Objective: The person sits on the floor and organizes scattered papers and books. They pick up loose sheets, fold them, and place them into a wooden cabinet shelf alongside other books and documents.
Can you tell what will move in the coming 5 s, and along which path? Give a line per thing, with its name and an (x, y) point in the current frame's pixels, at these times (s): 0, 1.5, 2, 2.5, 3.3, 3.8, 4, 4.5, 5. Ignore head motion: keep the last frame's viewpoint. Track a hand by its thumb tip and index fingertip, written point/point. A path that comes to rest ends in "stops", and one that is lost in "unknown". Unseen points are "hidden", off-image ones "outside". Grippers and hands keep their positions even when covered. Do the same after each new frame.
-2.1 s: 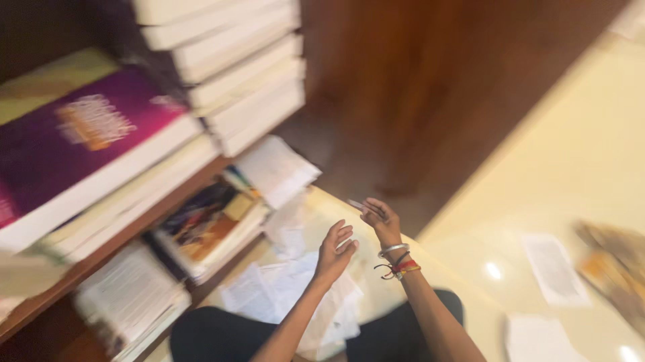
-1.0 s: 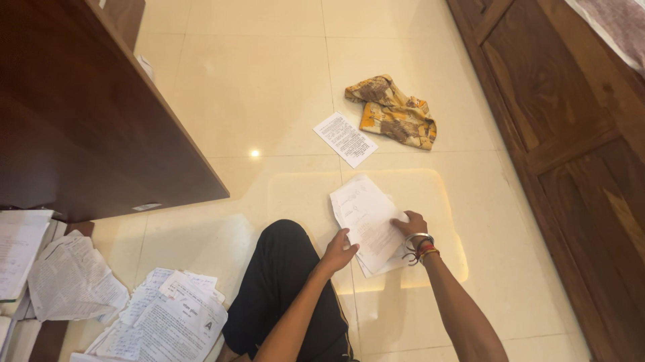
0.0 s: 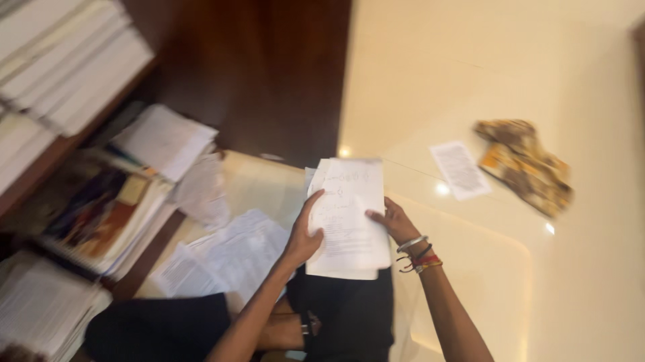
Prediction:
bunch of white handwritten sheets: (347, 218) (267, 251) (252, 215) hidden hidden hidden hidden hidden hidden
pile of loose printed and handwritten papers: (227, 259) (227, 259) (227, 259) (227, 259) (227, 259) (277, 251) (279, 251) (276, 251) (270, 243)
printed text sheet: hidden (201, 263) (258, 254) (274, 275) (274, 275) hidden hidden hidden hidden
crumpled printed sheet: (205, 191) (205, 191) (205, 191) (205, 191) (231, 253) (267, 251) (268, 253) (268, 252) (261, 244)
left hand: (319, 231)/(320, 192) (213, 240)/(213, 230) (248, 248)/(247, 240) (262, 219)/(239, 208) (222, 256)/(219, 243) (252, 265)/(213, 253) (254, 264)/(222, 255) (250, 261)/(237, 245) (246, 255)/(235, 242)
right hand: (367, 215)/(368, 200) (290, 240)/(293, 236) (300, 219)/(307, 205) (287, 221)/(284, 214) (265, 206)/(252, 182) (297, 227)/(319, 204) (293, 234)/(311, 212) (291, 231)/(298, 219) (290, 221)/(292, 215)

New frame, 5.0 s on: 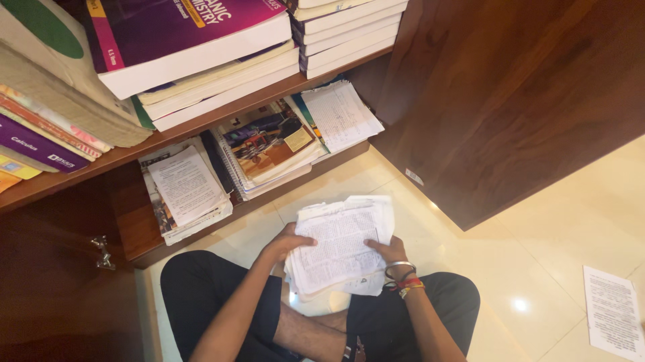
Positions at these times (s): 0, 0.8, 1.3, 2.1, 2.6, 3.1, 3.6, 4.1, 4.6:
pile of loose printed and handwritten papers: (340, 248) (343, 217) (363, 150) (352, 150) (352, 155) (354, 156) (350, 150) (364, 138) (350, 129)
crumpled printed sheet: (338, 244) (340, 203) (356, 145) (348, 147) (349, 150) (351, 151) (346, 146) (359, 135) (344, 124)
left hand: (315, 243)/(311, 227) (298, 183)/(298, 167) (330, 172)/(320, 160) (329, 171)/(311, 156) (329, 180)/(313, 158) (331, 180)/(313, 157) (326, 178)/(309, 151) (311, 185)/(305, 164) (311, 164)/(288, 131)
right hand: (367, 242)/(370, 238) (375, 222)/(375, 205) (376, 165)/(386, 168) (367, 166)/(378, 183) (366, 168)/(391, 145) (369, 173)/(377, 157) (361, 183)/(371, 163) (337, 183)/(344, 155) (339, 162)/(356, 127)

